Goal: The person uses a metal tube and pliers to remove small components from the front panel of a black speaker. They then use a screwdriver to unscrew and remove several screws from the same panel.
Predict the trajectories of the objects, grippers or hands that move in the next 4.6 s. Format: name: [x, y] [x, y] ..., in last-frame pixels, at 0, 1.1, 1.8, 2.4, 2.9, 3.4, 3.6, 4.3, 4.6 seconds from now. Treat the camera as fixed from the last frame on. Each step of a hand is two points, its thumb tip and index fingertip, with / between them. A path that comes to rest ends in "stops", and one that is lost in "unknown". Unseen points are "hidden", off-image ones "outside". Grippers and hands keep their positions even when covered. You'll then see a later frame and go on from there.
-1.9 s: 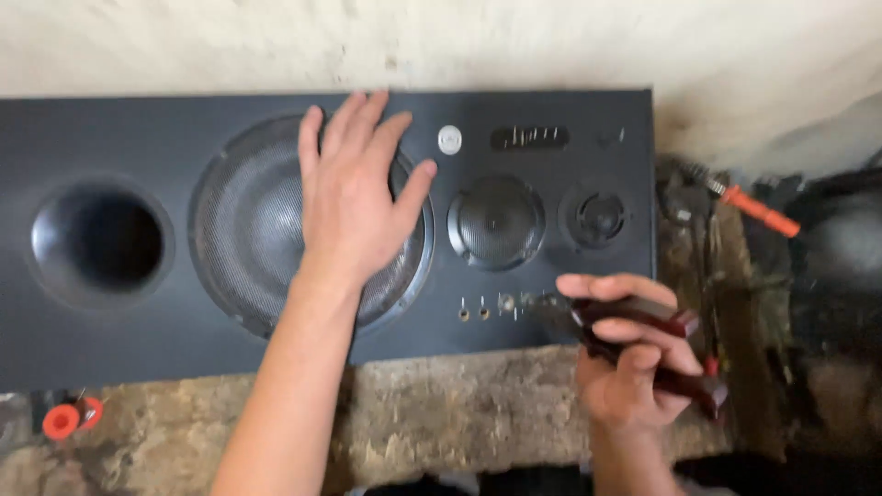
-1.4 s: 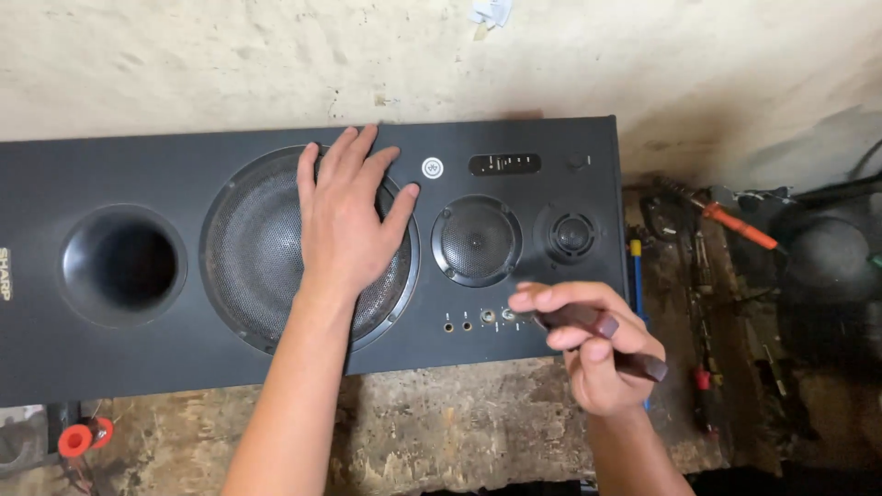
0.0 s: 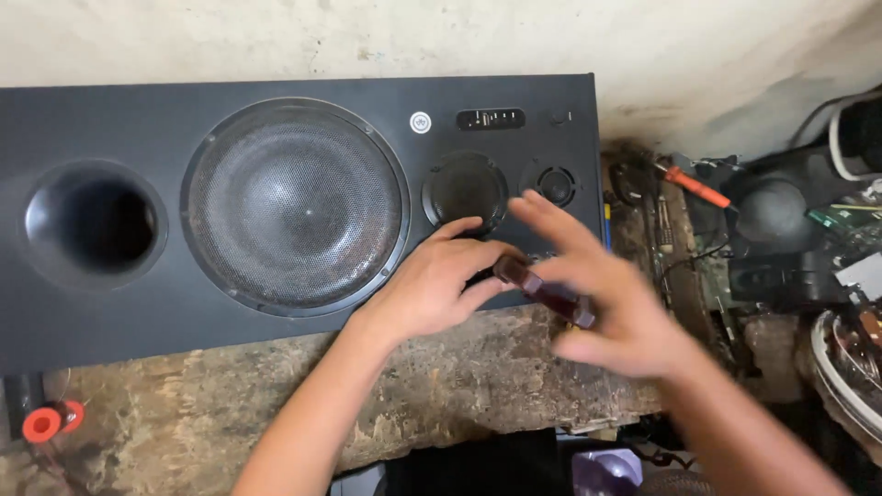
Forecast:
pliers with dark red handles: [543, 288] [472, 250] [686, 316] [571, 342] stops
screwdriver with black and yellow handle: hidden hidden hidden hidden hidden hidden [684, 291] [548, 274] hidden
left hand: [509, 274]/[519, 269] [384, 71]/[343, 104] [380, 77]/[363, 85] [374, 78]/[370, 82] [376, 81]/[376, 84] [376, 85]/[372, 88] stops
right hand: [548, 321]/[514, 278] [540, 290]/[533, 314] [699, 366]/[712, 381] [570, 272]/[579, 255] [581, 275]/[580, 274] [591, 271]/[596, 275] [681, 308]/[677, 290] [577, 294]/[568, 286] [543, 289]/[530, 284]

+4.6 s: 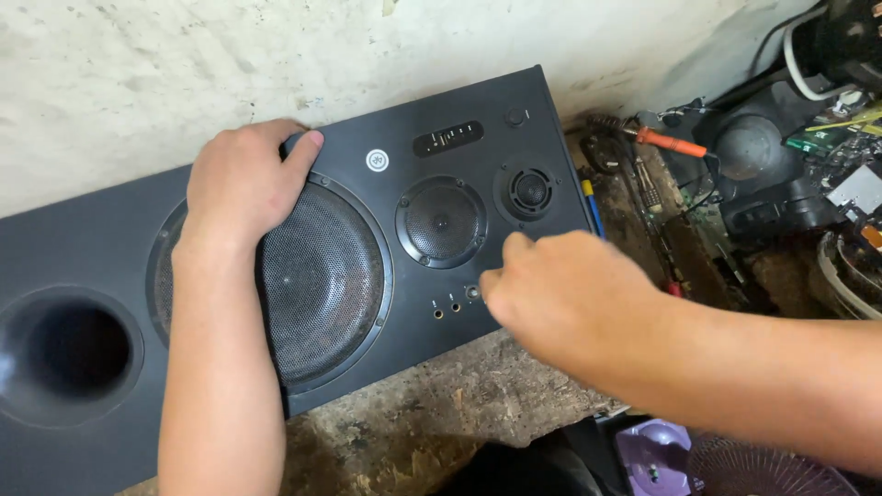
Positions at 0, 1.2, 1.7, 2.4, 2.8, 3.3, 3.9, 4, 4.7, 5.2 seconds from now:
right hand: [542, 299]/[527, 297] [545, 301]/[527, 310] [591, 293]/[585, 303] [534, 294]/[541, 309] [559, 294]/[543, 310] [544, 306]/[560, 318] [553, 337]/[549, 305] [540, 327]/[552, 308] [553, 323]/[544, 348] [616, 384]/[617, 373]

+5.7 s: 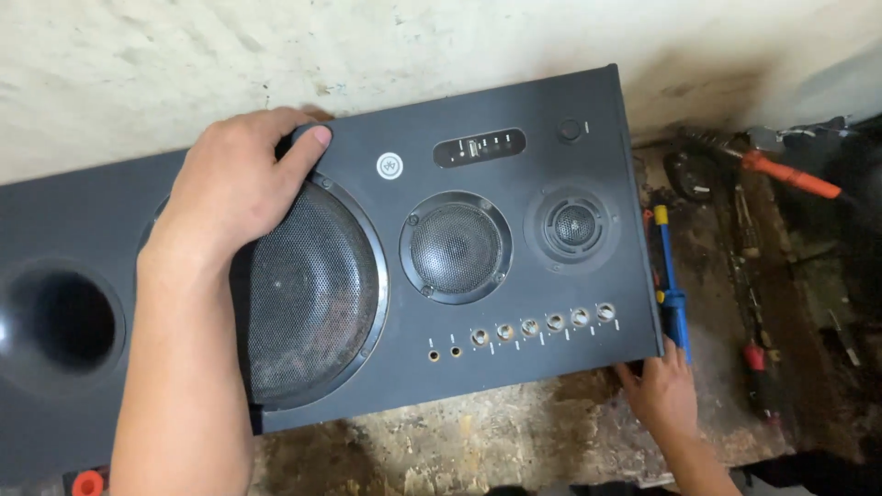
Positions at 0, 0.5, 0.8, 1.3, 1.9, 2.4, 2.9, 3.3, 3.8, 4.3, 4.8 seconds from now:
pliers with dark red handles: [619, 386] [618, 376] [655, 394] [638, 488] outside outside outside outside outside outside [553, 466]
large black speaker cabinet: [287, 282] [287, 282] [287, 282] [287, 282] [304, 354] [297, 355] [295, 363] [303, 355] [290, 350] [297, 319] [296, 315]
left hand: [320, 130]/[326, 124] [319, 133]/[322, 125] [325, 132]/[323, 127] [347, 208]/[328, 176] [355, 264]/[311, 233] [349, 270]/[308, 240] [351, 262]/[309, 235] [359, 261]/[306, 245] [354, 244]/[295, 243] [345, 201]/[299, 195] [344, 197]/[300, 186]
right hand: [618, 366]/[646, 366] [634, 355]/[644, 355] [668, 405]/[658, 396] outside outside outside outside [572, 487]/outside [541, 475]/outside outside outside/[627, 466]

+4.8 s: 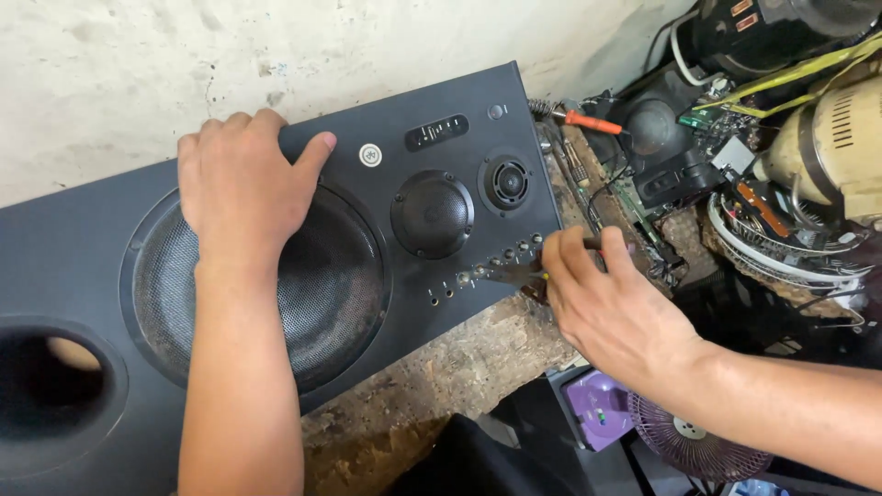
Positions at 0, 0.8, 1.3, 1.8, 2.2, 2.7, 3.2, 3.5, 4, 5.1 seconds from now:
pliers with dark red handles: [535, 278] [501, 275] [498, 290] [497, 287] [519, 296] [507, 300] [506, 301] [510, 298] [507, 291] [495, 277]
left hand: [328, 135]/[276, 139] [332, 135]/[280, 138] [343, 145]/[290, 159] [335, 135]/[278, 146] [336, 134]/[280, 145] [336, 137]/[284, 142] [336, 133]/[285, 139] [334, 133]/[282, 145] stops
right hand: [573, 305]/[574, 266] [536, 326]/[543, 264] [532, 332]/[553, 292] [532, 343]/[523, 299] [517, 243]/[535, 281] [496, 301]/[515, 332] [499, 303]/[521, 335] [496, 295]/[517, 338] [501, 307]/[518, 325] [545, 288]/[558, 312]

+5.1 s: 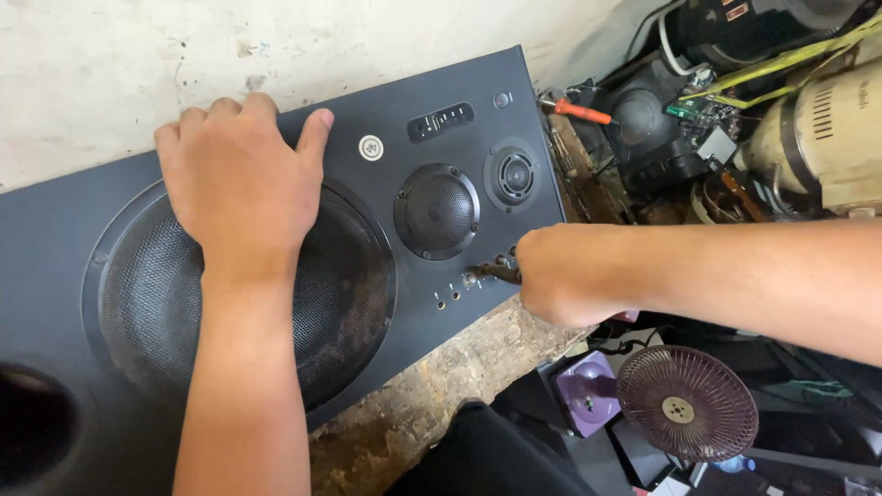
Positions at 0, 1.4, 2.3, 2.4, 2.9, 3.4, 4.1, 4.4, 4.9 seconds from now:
pliers with dark red handles: [506, 273] [511, 290] [498, 291] [509, 290] [545, 285] [507, 283] [549, 309] [540, 303] [521, 299]
large black speaker cabinet: [262, 282] [249, 297] [269, 294] [269, 287] [262, 276] [259, 282] [257, 286] [260, 287] [265, 291]
left hand: [325, 107]/[262, 126] [332, 117]/[273, 142] [327, 101]/[264, 137] [325, 98]/[263, 133] [316, 91]/[260, 108] [322, 92]/[260, 127] [316, 95]/[260, 124] [317, 98]/[264, 122] [326, 101]/[268, 137]
right hand: [561, 284]/[575, 310] [546, 314]/[552, 332] [553, 324]/[536, 307] [539, 312]/[546, 293] [587, 292]/[600, 321] [555, 298]/[565, 312] [556, 325]/[590, 331] [549, 322]/[581, 338] [558, 310]/[577, 335]

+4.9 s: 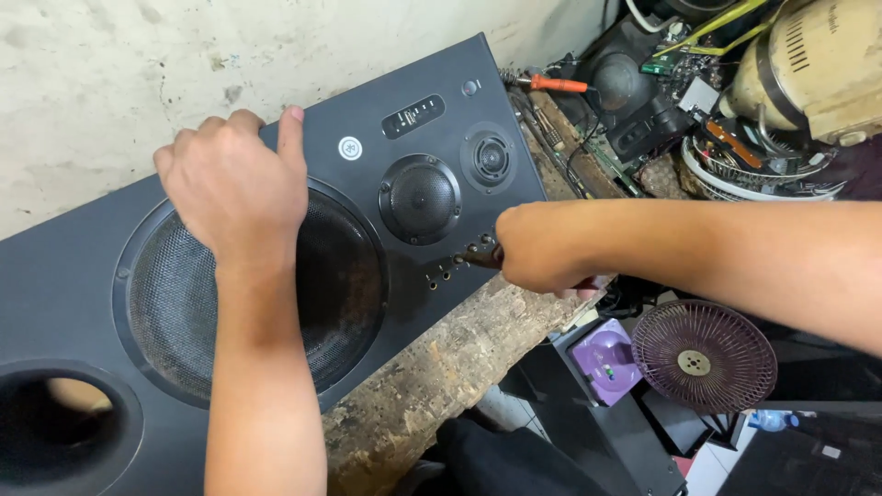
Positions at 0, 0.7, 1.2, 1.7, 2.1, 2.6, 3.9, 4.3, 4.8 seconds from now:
pliers with dark red handles: [491, 256] [488, 257] [488, 255] [481, 248] [459, 251] [528, 268] [530, 275] stops
screwdriver with black and yellow handle: hidden hidden hidden hidden hidden hidden [555, 258] [555, 287] [516, 259]
left hand: [294, 107]/[249, 147] [286, 105]/[249, 145] [282, 102]/[250, 141] [283, 98]/[250, 134] [287, 99]/[254, 143] [276, 101]/[248, 140] [286, 94]/[265, 115] [288, 94]/[265, 117] [285, 98]/[264, 125]
right hand: [528, 262]/[549, 283] [490, 274]/[517, 287] [499, 277]/[518, 285] [486, 258]/[494, 280] [484, 267]/[504, 283] [579, 286]/[593, 293] [554, 263]/[551, 256] [552, 295]/[544, 275] [533, 283]/[526, 260]

